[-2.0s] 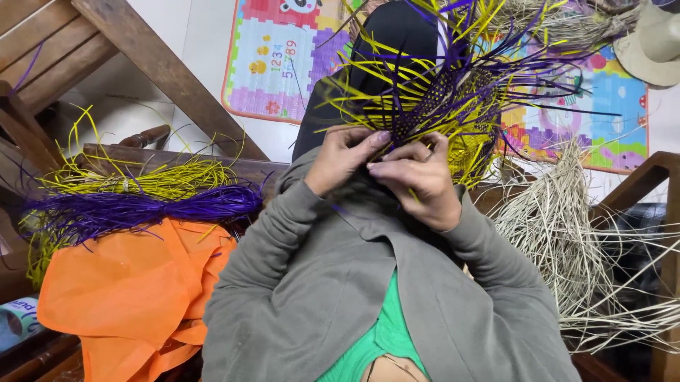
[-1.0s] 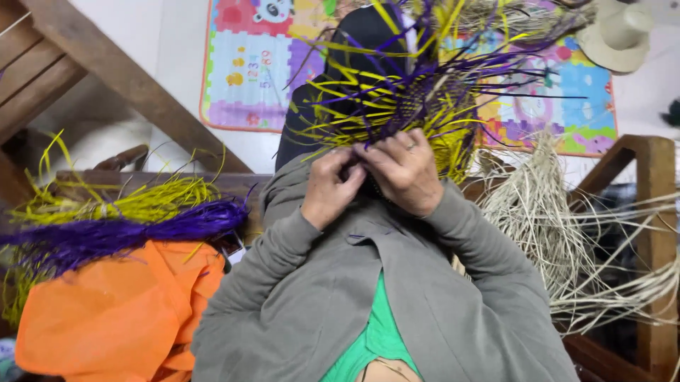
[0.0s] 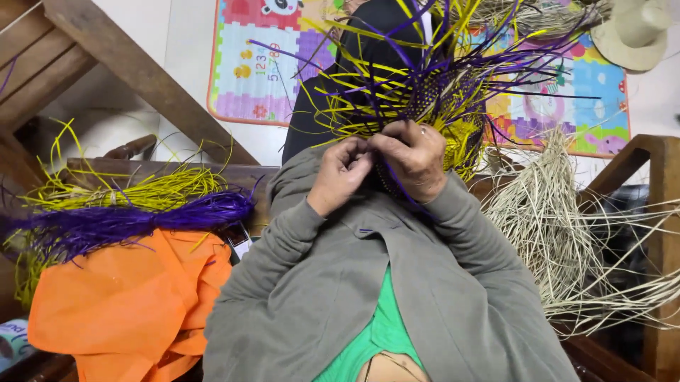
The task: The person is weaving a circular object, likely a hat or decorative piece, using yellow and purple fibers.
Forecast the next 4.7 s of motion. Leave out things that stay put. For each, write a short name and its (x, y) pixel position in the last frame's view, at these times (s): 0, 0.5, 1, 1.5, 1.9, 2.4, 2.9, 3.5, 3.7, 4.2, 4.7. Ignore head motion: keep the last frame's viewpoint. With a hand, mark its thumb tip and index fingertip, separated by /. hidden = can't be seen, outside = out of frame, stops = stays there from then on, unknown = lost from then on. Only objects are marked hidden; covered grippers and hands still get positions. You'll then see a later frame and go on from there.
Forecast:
right hand: (382, 142)/(370, 140) (385, 171)/(376, 167) (382, 169)/(384, 169) (377, 173)/(371, 168) (381, 165)/(374, 157) (382, 166)/(375, 157) (383, 167)/(380, 150) (376, 163)/(371, 160) (375, 150)/(380, 146) (393, 131)/(396, 132) (405, 165)/(411, 152)

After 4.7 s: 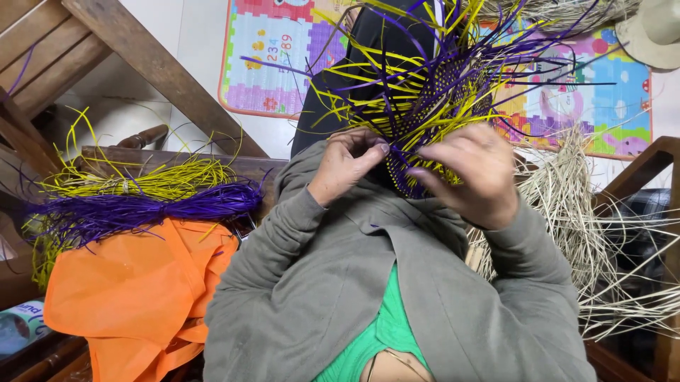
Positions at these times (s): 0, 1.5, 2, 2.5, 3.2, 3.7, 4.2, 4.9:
right hand: (420, 163)/(426, 149) (385, 147)/(386, 146) (384, 132)/(387, 130) (386, 138)/(385, 131) (396, 147)/(392, 148) (393, 136)/(389, 136) (395, 131)/(395, 124) (389, 129)/(390, 129)

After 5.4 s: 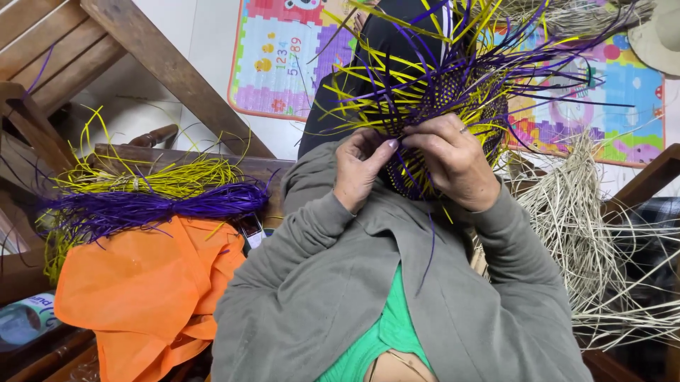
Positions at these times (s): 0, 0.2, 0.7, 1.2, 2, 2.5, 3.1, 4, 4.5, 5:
left hand: (394, 144)/(386, 146) (395, 150)/(390, 139) (390, 139)/(396, 132) (380, 152)/(379, 148) (383, 152)/(384, 153) (381, 151)/(385, 149) (385, 146)/(386, 145) (382, 145)/(385, 149) (392, 148)/(394, 142) (386, 147)/(388, 148)
right hand: (418, 140)/(404, 139) (401, 142)/(398, 131) (400, 144)/(402, 140) (390, 164)/(397, 153) (389, 154)/(399, 134) (390, 134)/(383, 136) (393, 156)/(391, 158) (401, 157)/(398, 144) (400, 158)/(398, 147) (409, 150)/(415, 123)

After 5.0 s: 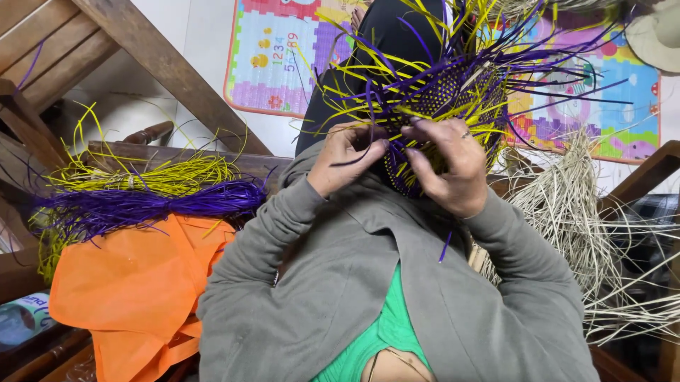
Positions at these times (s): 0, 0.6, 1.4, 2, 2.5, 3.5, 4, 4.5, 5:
yellow and purple woven hat in progress: (447, 103) (439, 102) (430, 103) (430, 104) (431, 104) (436, 104) (437, 103) (437, 105) (459, 105)
right hand: (407, 146)/(413, 119) (391, 148)/(386, 145) (403, 132)/(404, 132) (385, 151)/(381, 141) (382, 129)/(384, 126) (393, 144)/(389, 142) (390, 133)/(395, 129) (388, 136)/(387, 122) (393, 127)/(399, 123)

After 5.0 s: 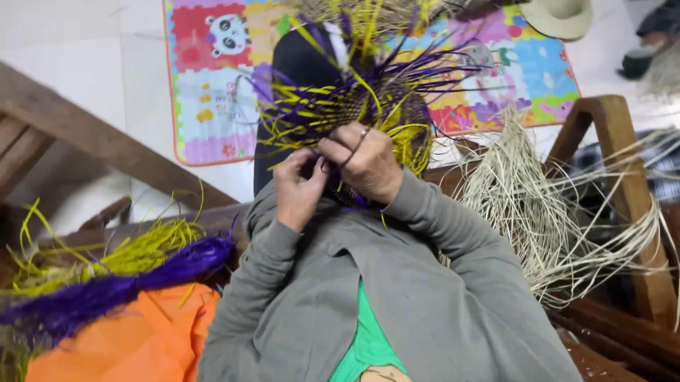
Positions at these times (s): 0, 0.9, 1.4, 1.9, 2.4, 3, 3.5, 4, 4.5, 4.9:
yellow and purple woven hat in progress: (372, 117) (386, 124) (390, 123) (387, 124) (369, 122) (357, 117) stops
left hand: (322, 163)/(320, 165) (332, 165)/(323, 158) (332, 160)/(331, 153) (323, 169)/(315, 171) (323, 170)/(325, 167) (317, 176)/(319, 173) (319, 178)/(319, 169) (321, 169)/(322, 164) stops
right hand: (317, 152)/(322, 147) (343, 156)/(338, 150) (344, 167)/(341, 164) (336, 181)/(337, 176) (332, 184)/(335, 178) (310, 165)/(308, 158) (312, 167)/(310, 164) (314, 171)/(313, 169) (323, 180)/(322, 181) (323, 175)/(319, 175)

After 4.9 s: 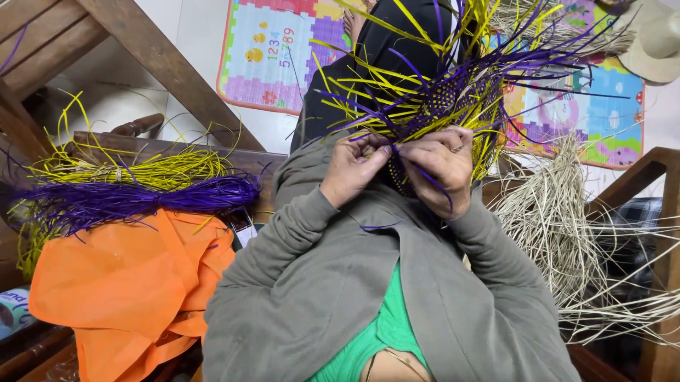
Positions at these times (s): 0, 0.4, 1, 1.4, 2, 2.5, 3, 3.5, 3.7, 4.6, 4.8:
left hand: (388, 151)/(391, 146) (389, 149)/(391, 146) (390, 146)/(385, 152) (376, 143)/(380, 152) (392, 151)/(390, 148) stops
right hand: (401, 156)/(397, 155) (400, 164)/(399, 166) (402, 160)/(393, 152) (406, 158)/(397, 149) (404, 159)/(400, 149) (407, 157)/(402, 147) (402, 162)/(397, 143) (393, 165)/(392, 150) (395, 147)/(395, 145) (463, 112)/(461, 118) (539, 115)/(559, 127)

